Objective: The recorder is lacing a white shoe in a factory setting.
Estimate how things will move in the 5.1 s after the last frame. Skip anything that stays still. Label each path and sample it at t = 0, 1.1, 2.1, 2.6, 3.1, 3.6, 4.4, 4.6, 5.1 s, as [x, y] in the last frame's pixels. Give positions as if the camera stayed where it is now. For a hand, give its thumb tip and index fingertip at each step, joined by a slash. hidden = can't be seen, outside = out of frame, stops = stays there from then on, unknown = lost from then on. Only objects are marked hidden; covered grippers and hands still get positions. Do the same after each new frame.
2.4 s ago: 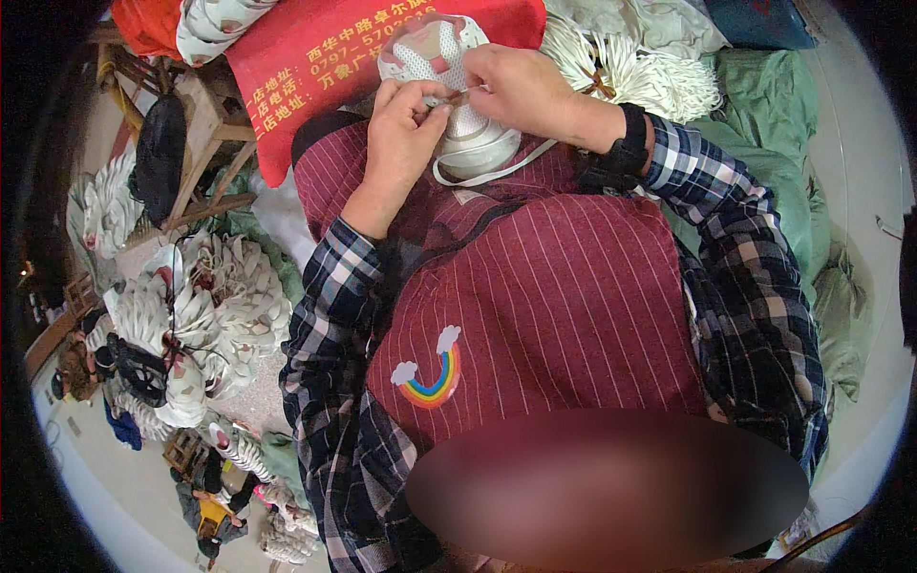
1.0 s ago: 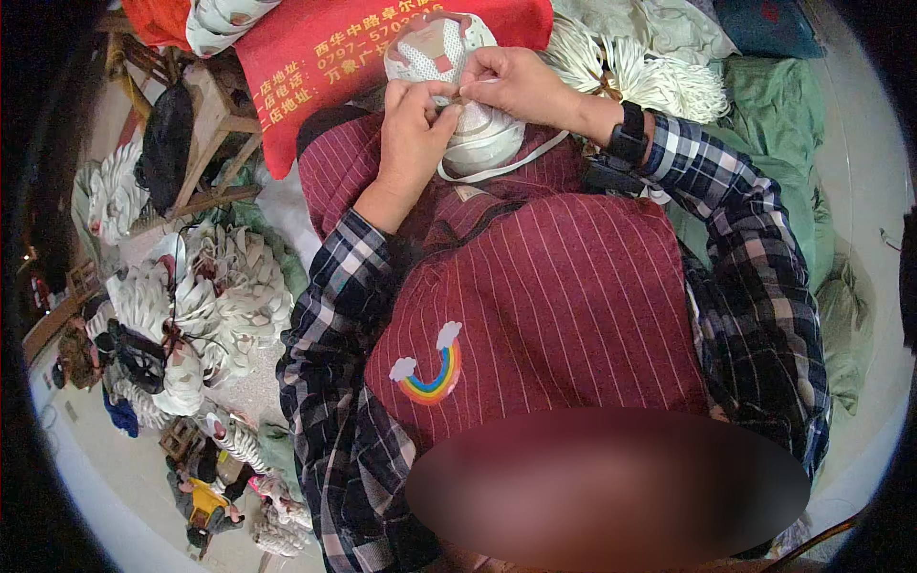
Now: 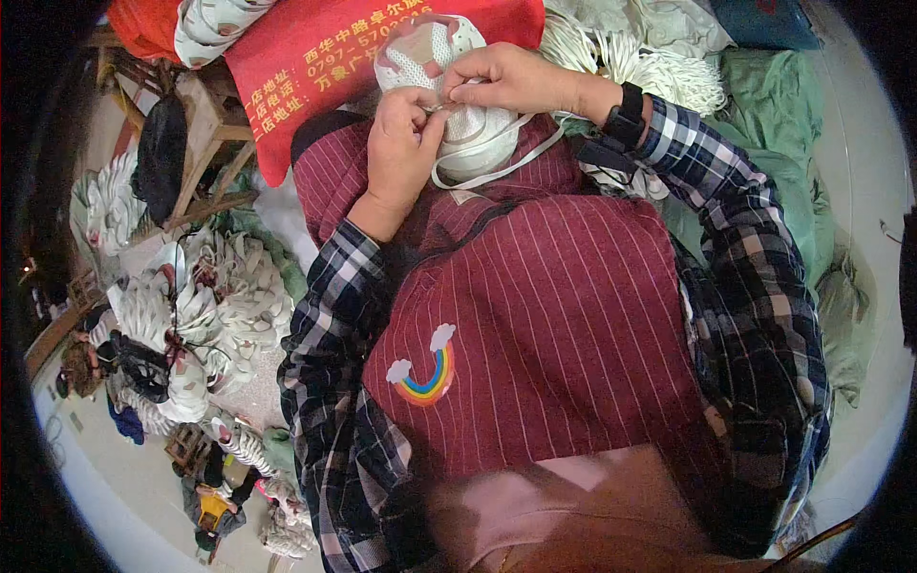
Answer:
flat white shoelace: [494, 176] [493, 174] [494, 172] [493, 173] [426, 109] [449, 98] stops
left hand: [443, 116]/[425, 101] [438, 105]/[434, 91] [441, 102]/[433, 87] [434, 107]/[433, 87] [205, 333]/[199, 333] [229, 296]/[227, 298] [251, 179]/[247, 163] [349, 113]/[357, 104] [434, 112]/[418, 99]
right hand: [457, 99]/[450, 96] [462, 104]/[446, 93] [463, 96]/[449, 85] [457, 98]/[445, 87] [495, 100]/[489, 100] [621, 44]/[606, 47] [612, 54]/[600, 42] [488, 70]/[490, 57] [473, 86]/[478, 72]

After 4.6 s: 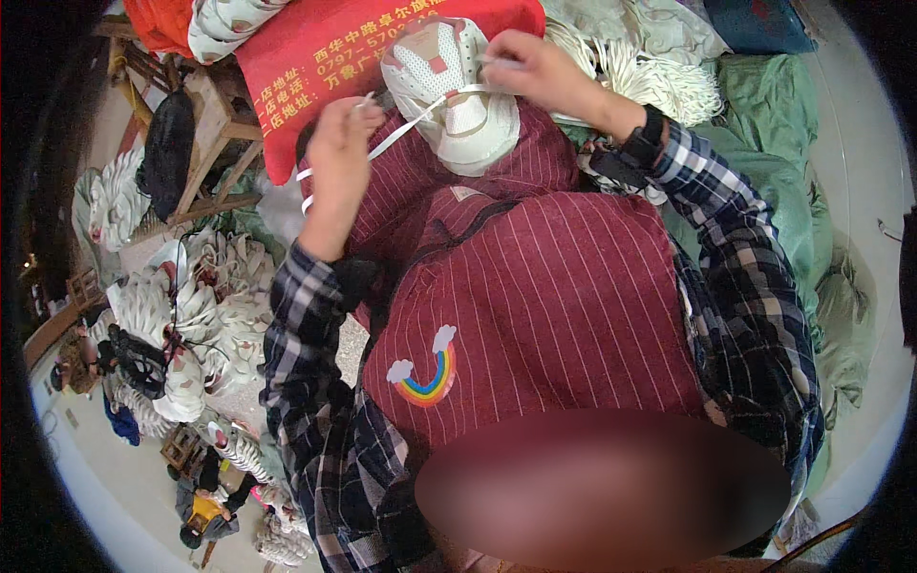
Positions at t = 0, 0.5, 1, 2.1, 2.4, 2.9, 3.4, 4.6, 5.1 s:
flat white shoelace: [449, 96] [448, 100] [450, 96] [450, 96] [453, 97] [449, 99] [451, 95] [475, 85] [457, 83]
left hand: [357, 111]/[364, 104] [440, 112]/[425, 99] [429, 95]/[432, 103] [431, 115]/[432, 136] [430, 113]/[432, 134] [432, 113]/[417, 108] [430, 108]/[428, 87] [464, 74]/[460, 65] [433, 51]/[430, 44]
right hand: [492, 72]/[494, 60] [477, 88]/[482, 75] [482, 74]/[494, 86] [493, 80]/[495, 76] [490, 78]/[492, 71] [476, 83]/[459, 70] [483, 84]/[455, 71] [492, 85]/[487, 68] [469, 70]/[471, 58]

